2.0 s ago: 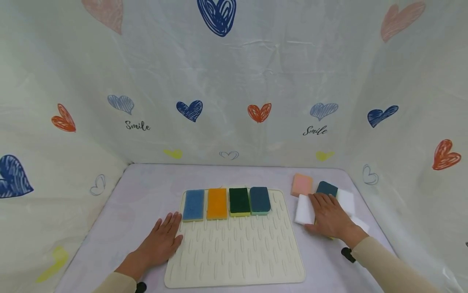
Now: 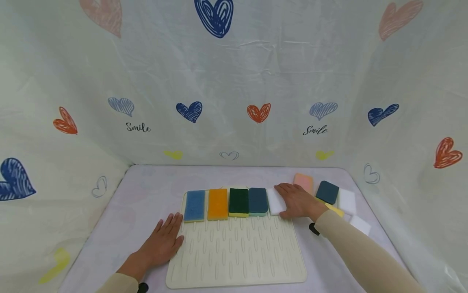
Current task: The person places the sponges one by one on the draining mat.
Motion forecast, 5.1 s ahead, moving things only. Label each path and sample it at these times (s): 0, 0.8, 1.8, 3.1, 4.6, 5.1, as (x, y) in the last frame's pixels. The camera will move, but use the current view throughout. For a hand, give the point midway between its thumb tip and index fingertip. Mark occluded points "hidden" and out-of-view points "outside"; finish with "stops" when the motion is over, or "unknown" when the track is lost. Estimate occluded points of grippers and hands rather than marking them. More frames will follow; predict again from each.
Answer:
yellow curved sponge: (335, 212) (335, 212) (335, 212) (330, 221) (286, 205) (252, 208)
right hand: (276, 201) (276, 202) (310, 197) (334, 226) (290, 205) (256, 209)

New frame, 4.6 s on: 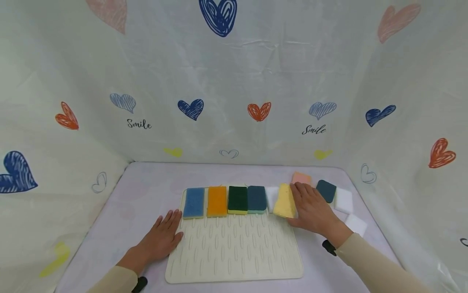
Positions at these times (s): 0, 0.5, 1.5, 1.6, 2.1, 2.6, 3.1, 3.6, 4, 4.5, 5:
yellow curved sponge: (285, 201) (252, 203) (192, 247) (191, 248) (187, 248) stops
right hand: (289, 203) (255, 206) (190, 249) (189, 251) (185, 251) (185, 250) (185, 249) (185, 250) (185, 249) (193, 238) (250, 203)

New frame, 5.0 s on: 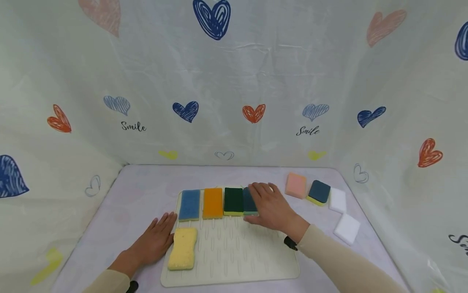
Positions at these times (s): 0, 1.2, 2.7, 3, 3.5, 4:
dark blue and yellow sponge: (318, 192) (317, 191) (309, 187) (297, 188) (272, 195) (250, 205)
right hand: (245, 205) (320, 193) (314, 189) (301, 190) (274, 197) (250, 207)

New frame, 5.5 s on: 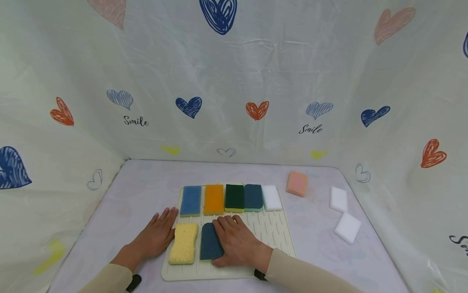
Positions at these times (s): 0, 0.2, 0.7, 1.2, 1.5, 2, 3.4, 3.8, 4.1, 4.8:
right hand: (208, 244) (208, 244) (207, 244) (207, 244) (208, 242) (239, 209) (301, 184) stops

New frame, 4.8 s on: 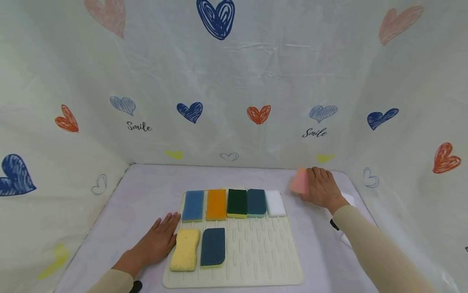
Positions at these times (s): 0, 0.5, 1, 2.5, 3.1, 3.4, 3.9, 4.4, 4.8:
pink sponge: (300, 181) (294, 186) (281, 197) (242, 242) (240, 245) stops
right hand: (304, 185) (298, 188) (285, 199) (243, 244) (238, 247) (237, 247) (237, 247) (239, 247) (257, 241)

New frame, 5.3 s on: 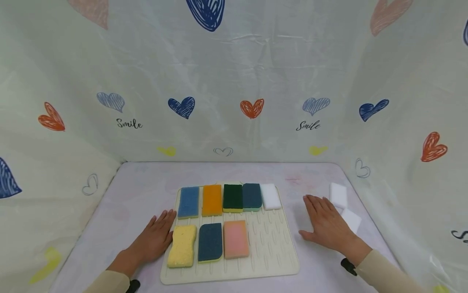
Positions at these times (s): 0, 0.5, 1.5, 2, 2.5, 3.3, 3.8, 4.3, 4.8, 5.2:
white foam sponge: (351, 221) (351, 221) (348, 222) (349, 222) (348, 220) (326, 214) (305, 215) (283, 228) (267, 236) (261, 238)
right hand: (302, 217) (343, 223) (352, 226) (353, 225) (352, 224) (328, 216) (306, 217) (281, 229) (265, 237) (257, 240)

